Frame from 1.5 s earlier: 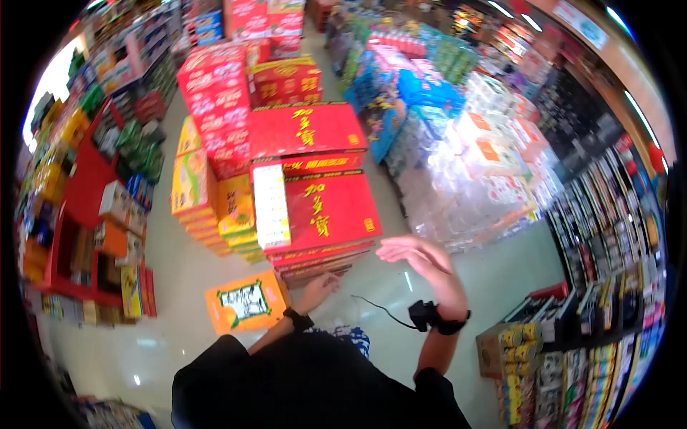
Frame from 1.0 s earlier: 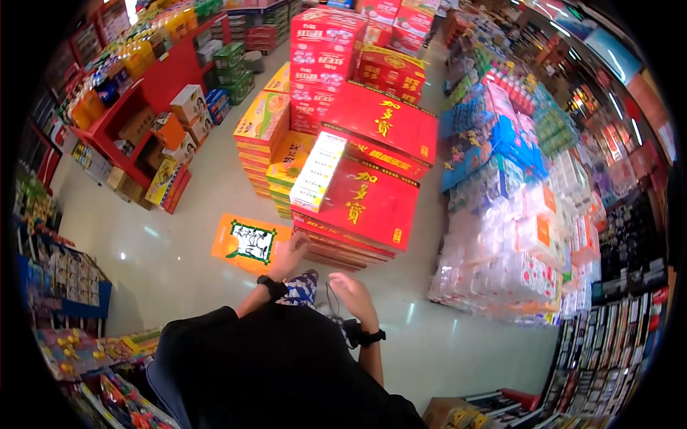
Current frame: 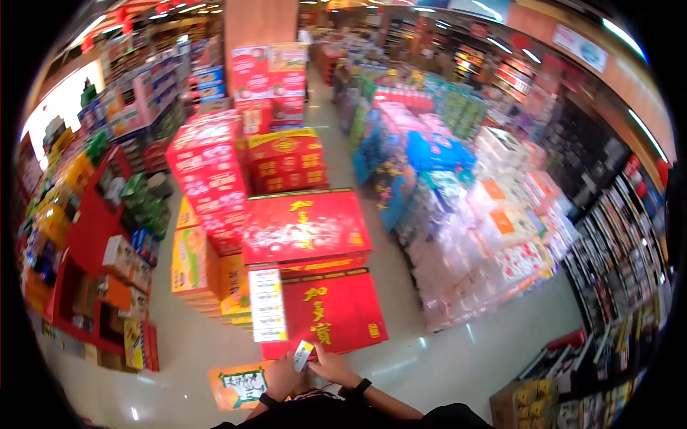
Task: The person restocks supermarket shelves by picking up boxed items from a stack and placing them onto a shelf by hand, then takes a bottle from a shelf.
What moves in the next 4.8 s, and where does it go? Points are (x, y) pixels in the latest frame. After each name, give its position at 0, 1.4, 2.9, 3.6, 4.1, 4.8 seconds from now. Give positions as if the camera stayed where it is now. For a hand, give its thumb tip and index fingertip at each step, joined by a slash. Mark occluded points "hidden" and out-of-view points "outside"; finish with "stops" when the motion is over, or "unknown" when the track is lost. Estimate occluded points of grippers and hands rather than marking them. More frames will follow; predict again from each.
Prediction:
small white and yellow Soling box: (303, 355) outside hidden hidden hidden hidden
left hand: (307, 371)/(291, 359) outside unknown
right hand: (308, 363)/(314, 345) outside unknown

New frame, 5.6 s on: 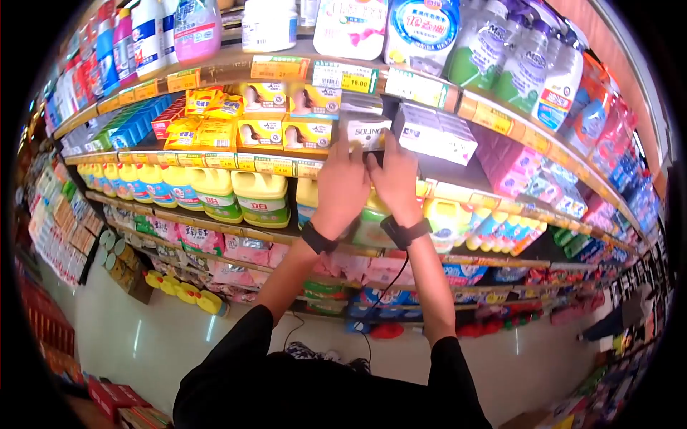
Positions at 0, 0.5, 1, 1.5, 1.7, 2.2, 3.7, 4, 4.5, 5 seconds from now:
left hand: (366, 163)/(355, 142) (375, 161)/(369, 145) (370, 146)/(366, 132) (304, 243)/(309, 226) (240, 306)/(243, 298) (154, 363)/(155, 358) unknown
right hand: (374, 157)/(386, 133) (378, 152)/(378, 143) (373, 148)/(371, 132) (362, 145)/(363, 137) (170, 246)/(173, 225) unknown

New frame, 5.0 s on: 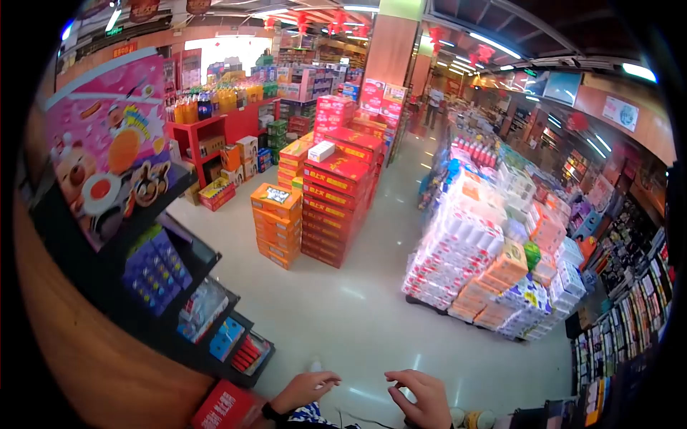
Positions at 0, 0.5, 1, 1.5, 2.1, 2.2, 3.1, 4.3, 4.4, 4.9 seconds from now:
small white and yellow Soling box: (315, 156) (315, 156) (315, 156) (315, 156) (315, 156) (315, 156) (332, 168) (422, 292) (422, 308) (388, 406)
left hand: (334, 384)/(339, 379) (335, 265)/(338, 261) (324, 204)/(326, 202) (325, 167)/(326, 167) (311, 150)/(310, 143) (312, 151)/(310, 143) (327, 164)/(329, 162) (428, 281)/(437, 288) (430, 296)/(438, 305) (403, 397)/(407, 408)
right hand: (392, 397)/(392, 376) (364, 291)/(368, 286) (341, 229)/(341, 226) (343, 185)/(345, 185) (325, 162)/(327, 161) (322, 158)/(324, 155) (332, 168)/(337, 162) (416, 285)/(425, 294) (414, 299)/(422, 311) (383, 397)/(383, 411)

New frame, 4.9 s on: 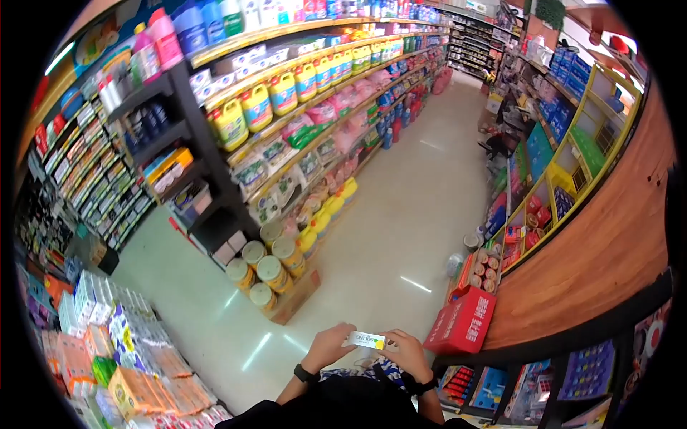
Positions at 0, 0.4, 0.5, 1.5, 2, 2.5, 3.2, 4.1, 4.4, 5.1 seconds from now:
small white and yellow Soling box: (368, 340) (393, 252) (392, 243) (419, 122) (420, 86) (417, 62) (388, 26) (377, 30) (377, 30) hidden
left hand: (356, 346)/(355, 332) (386, 261)/(383, 251) (387, 251)/(384, 242) (412, 121)/(411, 119) (417, 88)/(415, 85) (414, 66)/(412, 62) (391, 35)/(388, 29) (382, 35)/(378, 33) (385, 36)/(382, 33) (407, 90)/(404, 93)
right hand: (380, 351)/(381, 335) (407, 252)/(405, 242) (405, 241)/(404, 232) (423, 128)/(424, 125) (426, 90)/(425, 87) (422, 68)/(422, 65) (389, 31)/(388, 27) (376, 33)/(376, 31) (382, 32)/(382, 31) (405, 85)/(402, 86)

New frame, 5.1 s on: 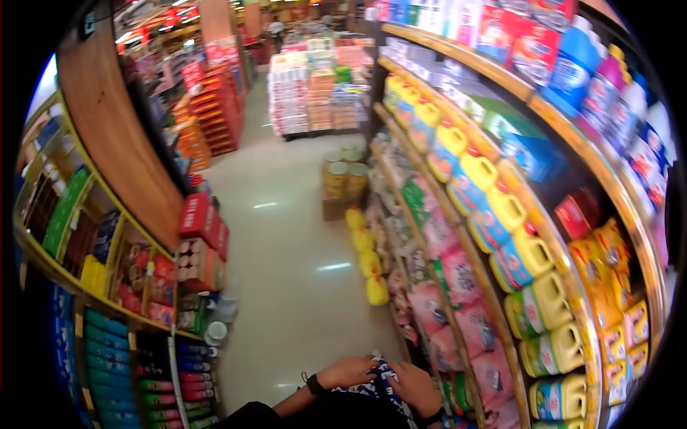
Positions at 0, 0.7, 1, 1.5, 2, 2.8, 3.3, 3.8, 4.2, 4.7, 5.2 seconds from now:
left hand: (377, 375)/(378, 366) (321, 235)/(321, 229) (297, 200)/(296, 198) (264, 143)/(264, 143) (246, 125)/(247, 126) (221, 106)/(221, 107) (211, 101)/(211, 103) (203, 91)/(202, 92) (200, 93)/(200, 94) (191, 91)/(187, 90) (193, 89)/(191, 89)
right hand: (389, 378)/(393, 369) (331, 228)/(332, 222) (305, 188)/(305, 184) (268, 139)/(268, 137) (247, 125)/(249, 125) (225, 105)/(226, 105) (215, 101)/(216, 102) (208, 90)/(208, 90) (208, 90)/(209, 92) (204, 86)/(206, 86) (197, 88)/(199, 89)

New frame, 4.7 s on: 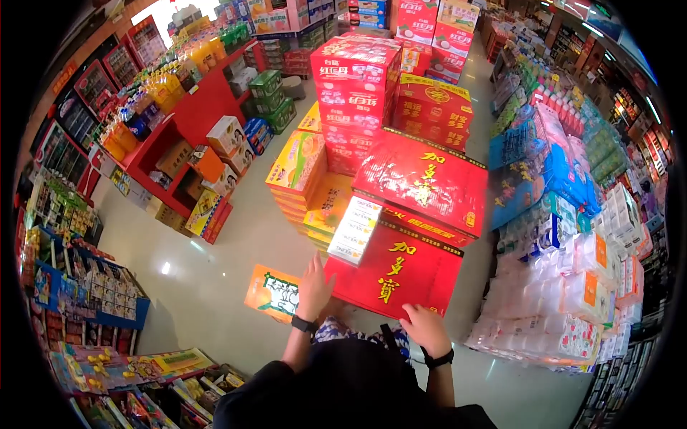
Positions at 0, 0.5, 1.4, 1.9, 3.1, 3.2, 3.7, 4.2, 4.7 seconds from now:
small white and yellow Soling box: (345, 254) (351, 256) (396, 307) (411, 377) outside outside outside hidden hidden
left hand: (335, 276)/(317, 252) (346, 270)/(334, 246) (389, 320)/(383, 304) (407, 390)/(399, 384) outside outside outside unknown
right hand: (402, 321)/(407, 309) (368, 295)/(371, 280) (420, 333)/(418, 320) (424, 376)/(416, 369) outside outside outside unknown

